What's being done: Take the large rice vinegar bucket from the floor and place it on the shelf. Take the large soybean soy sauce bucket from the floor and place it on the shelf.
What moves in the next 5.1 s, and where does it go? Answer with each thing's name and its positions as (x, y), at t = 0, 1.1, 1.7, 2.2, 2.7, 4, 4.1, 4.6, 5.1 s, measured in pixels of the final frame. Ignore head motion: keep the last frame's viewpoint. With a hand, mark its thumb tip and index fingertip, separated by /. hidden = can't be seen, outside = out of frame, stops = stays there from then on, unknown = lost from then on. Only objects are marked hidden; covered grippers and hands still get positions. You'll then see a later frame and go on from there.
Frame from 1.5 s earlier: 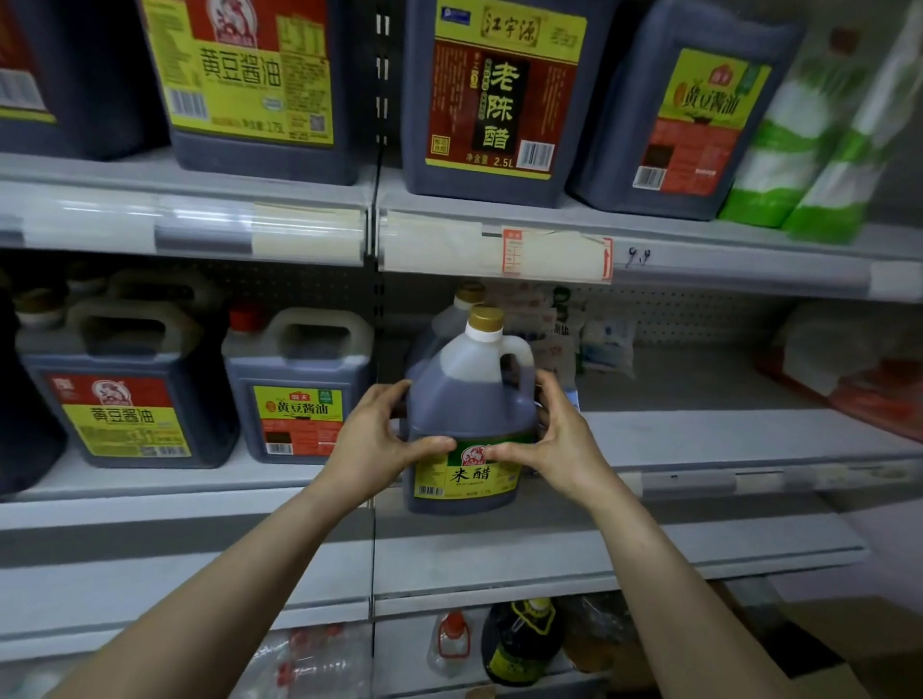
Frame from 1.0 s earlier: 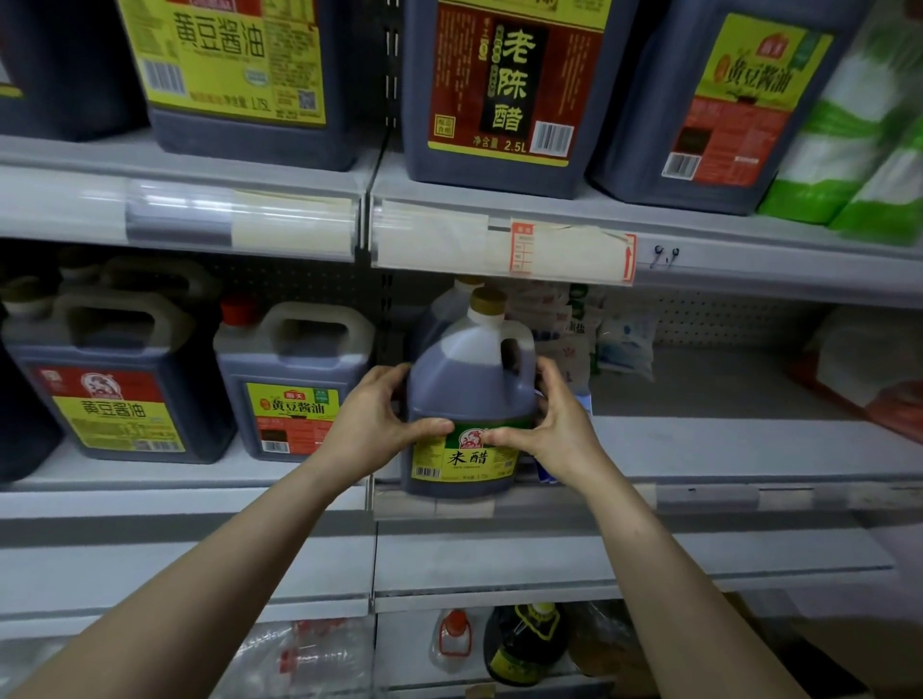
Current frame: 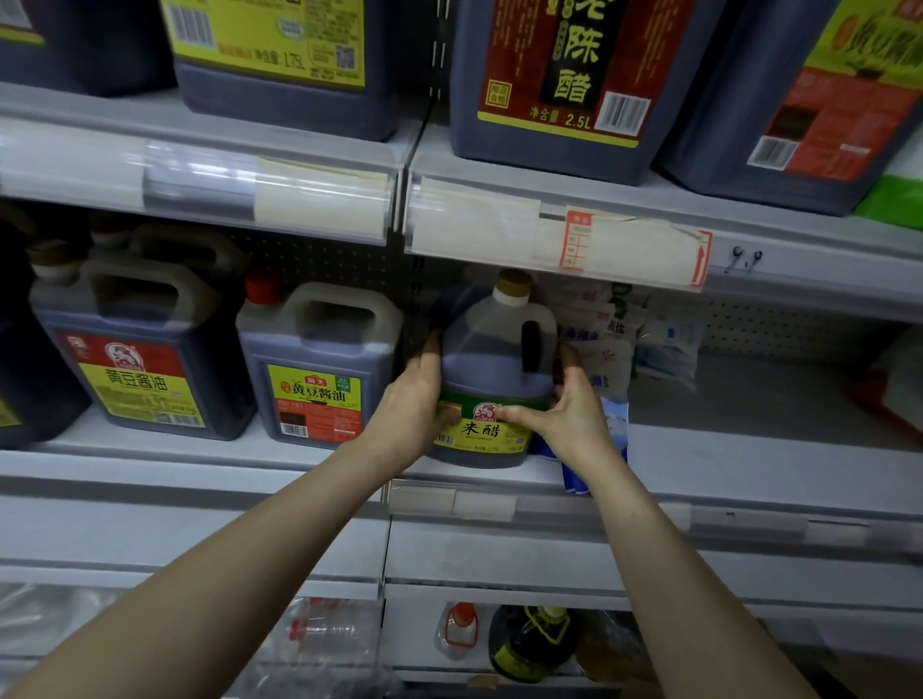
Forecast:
left hand: (455, 413)/(437, 331) (404, 585)/(416, 523) outside outside outside outside outside outside outside
right hand: (494, 412)/(544, 358) (492, 548)/(524, 492) outside outside outside outside outside outside outside

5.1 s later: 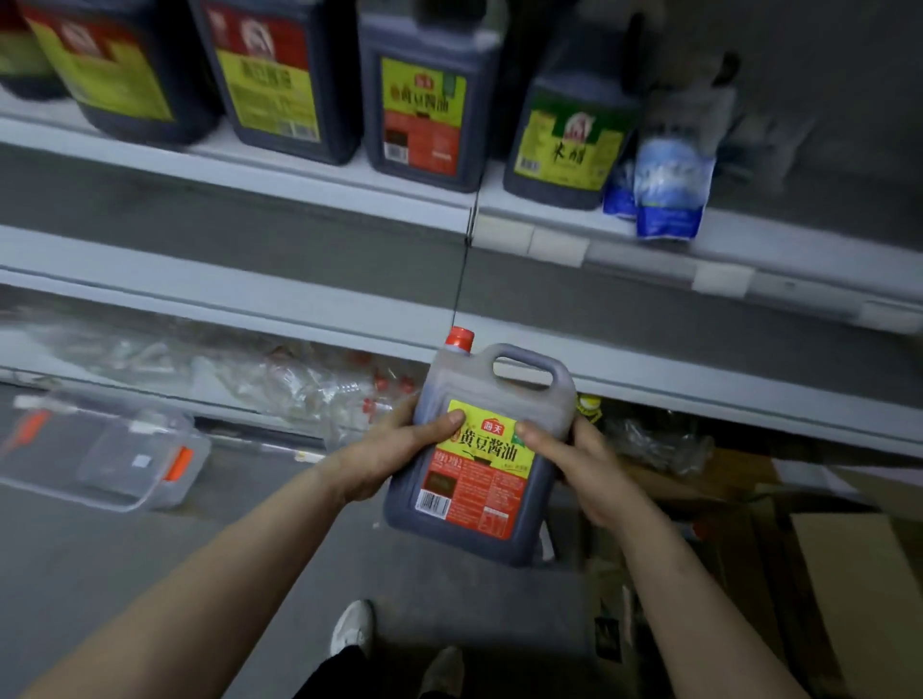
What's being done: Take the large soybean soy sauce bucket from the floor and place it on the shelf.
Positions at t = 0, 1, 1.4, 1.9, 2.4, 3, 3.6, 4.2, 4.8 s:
red-capped soy sauce jug: (480, 454) (377, 48) (368, 11) (393, 34) (411, 60) (423, 55) (431, 51) (429, 73) (429, 73)
left hand: (461, 423)/(458, 411) (364, 117)/(360, 22) (368, 99)/(368, 20) (387, 103)/(366, 15) (376, 155)/(363, 60) (382, 137)/(360, 59) (377, 123)/(363, 71) (393, 305)/(401, 275) (373, 496)/(366, 470)
right hand: (514, 433)/(522, 406) (429, 133)/(482, 46) (410, 95)/(466, 5) (432, 100)/(489, 24) (434, 156)/(494, 107) (440, 132)/(493, 96) (449, 118)/(491, 98) (468, 308)/(471, 273) (430, 476)/(431, 448)

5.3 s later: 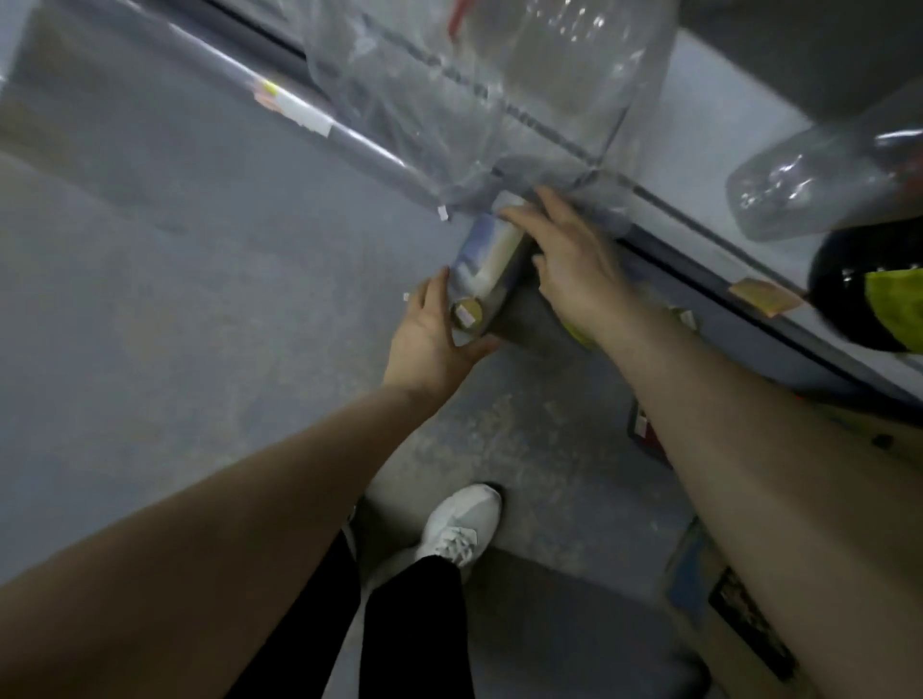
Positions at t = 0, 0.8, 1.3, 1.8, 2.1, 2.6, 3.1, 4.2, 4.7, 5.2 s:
square gold-capped soy sauce jug: (490, 271) (466, 276) (470, 283) (427, 422) (492, 511) hidden hidden hidden hidden hidden
left hand: (495, 338)/(444, 269) (446, 270)/(428, 240) (452, 298)/(434, 254) (403, 389)/(397, 359) (447, 438)/(432, 383) unknown
right hand: (536, 252)/(504, 207) (479, 245)/(497, 225) (494, 266)/(508, 255) (461, 393)/(458, 394) (554, 447)/(527, 434) unknown

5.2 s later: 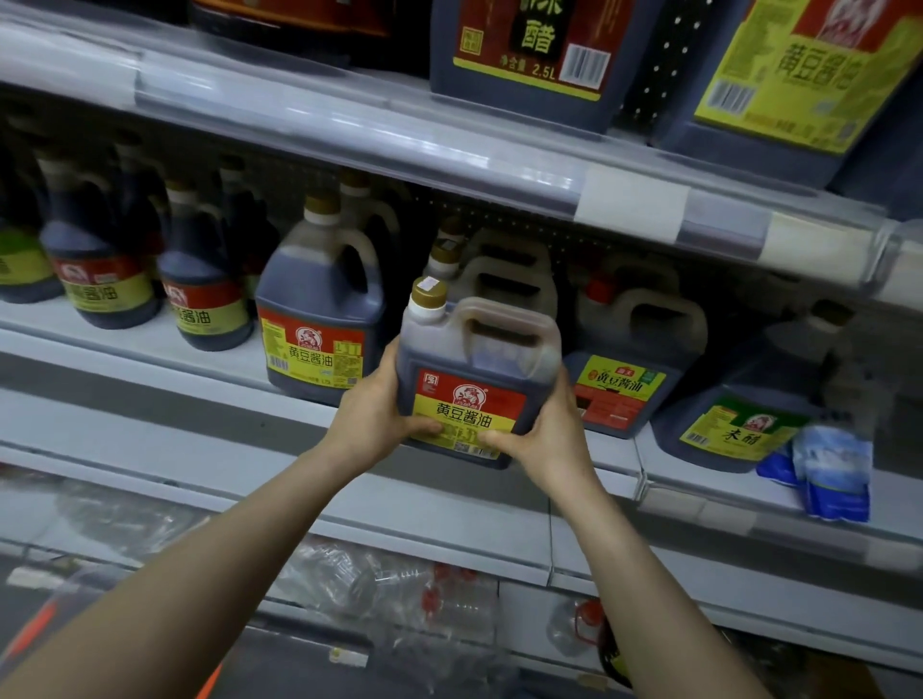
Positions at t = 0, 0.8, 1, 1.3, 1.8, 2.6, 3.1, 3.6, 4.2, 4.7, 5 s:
square gold-capped soy sauce jug: (473, 382) (475, 352) (478, 346) (472, 339) (423, 329) stops
left hand: (439, 425)/(407, 341) (445, 377)/(417, 317) (451, 371)/(421, 322) (448, 371)/(414, 322) (526, 490)/(496, 441) outside outside outside/(511, 684) outside outside outside
right hand: (472, 430)/(531, 358) (484, 400)/(529, 346) (487, 390)/(525, 353) (485, 391)/(520, 359) (599, 501)/(597, 448) outside outside outside outside outside outside

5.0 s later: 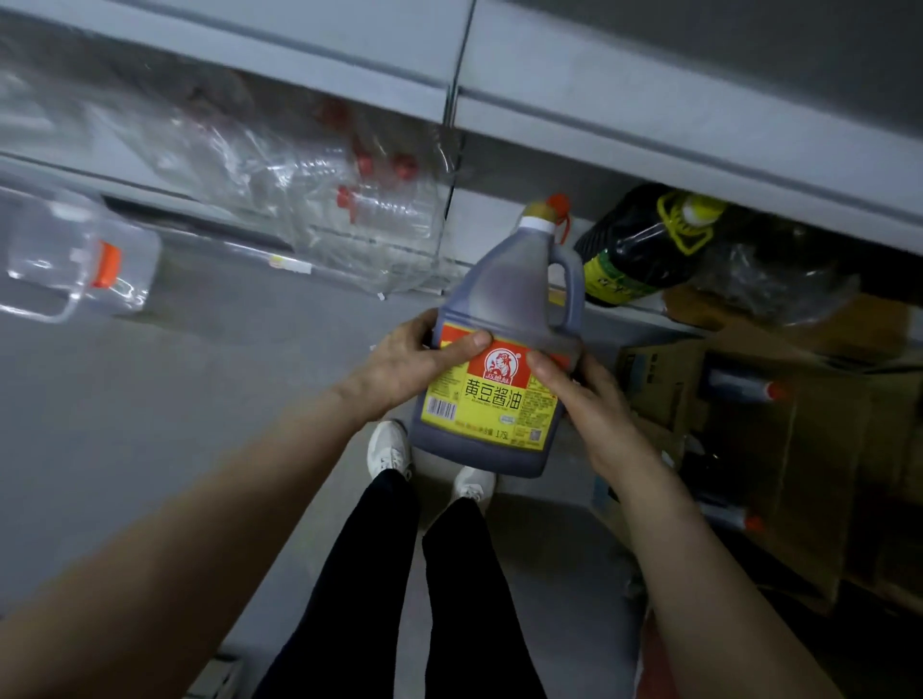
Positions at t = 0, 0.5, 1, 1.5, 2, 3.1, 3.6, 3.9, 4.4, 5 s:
tapered gold-capped soy sauce jug: (502, 357) (644, 336) hidden hidden hidden hidden hidden hidden hidden hidden
left hand: (489, 339)/(474, 328) (656, 285)/(548, 207) unknown
right hand: (526, 361)/(531, 345) (769, 385)/(730, 250) unknown

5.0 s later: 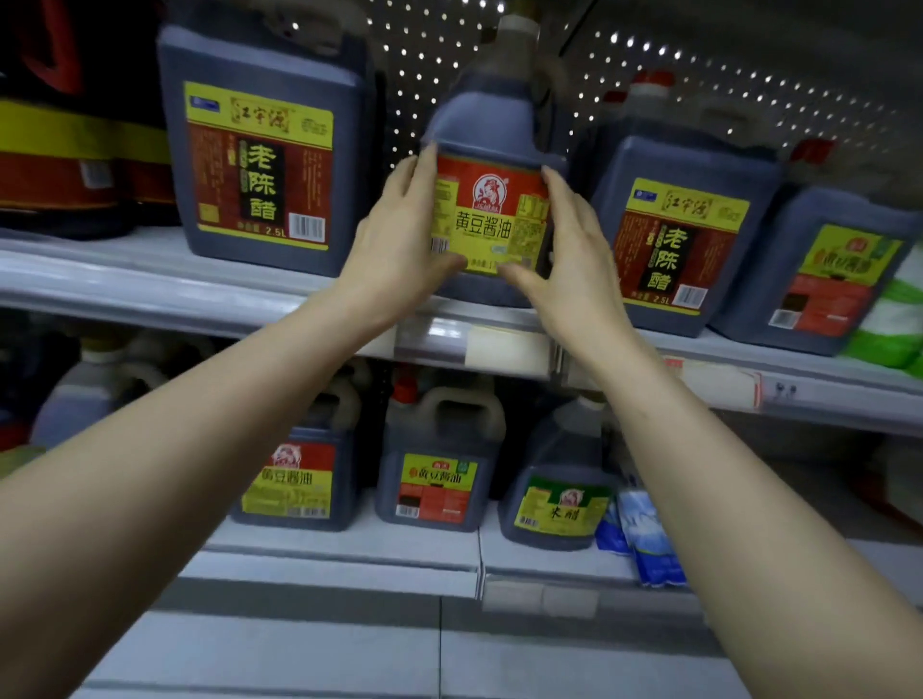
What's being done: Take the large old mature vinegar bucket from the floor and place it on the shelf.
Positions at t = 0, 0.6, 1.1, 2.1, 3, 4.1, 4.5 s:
left hand: (463, 257)/(435, 137) (602, 652)/(578, 544) outside outside outside outside outside
right hand: (504, 266)/(551, 167) (655, 654)/(650, 565) outside outside outside outside outside

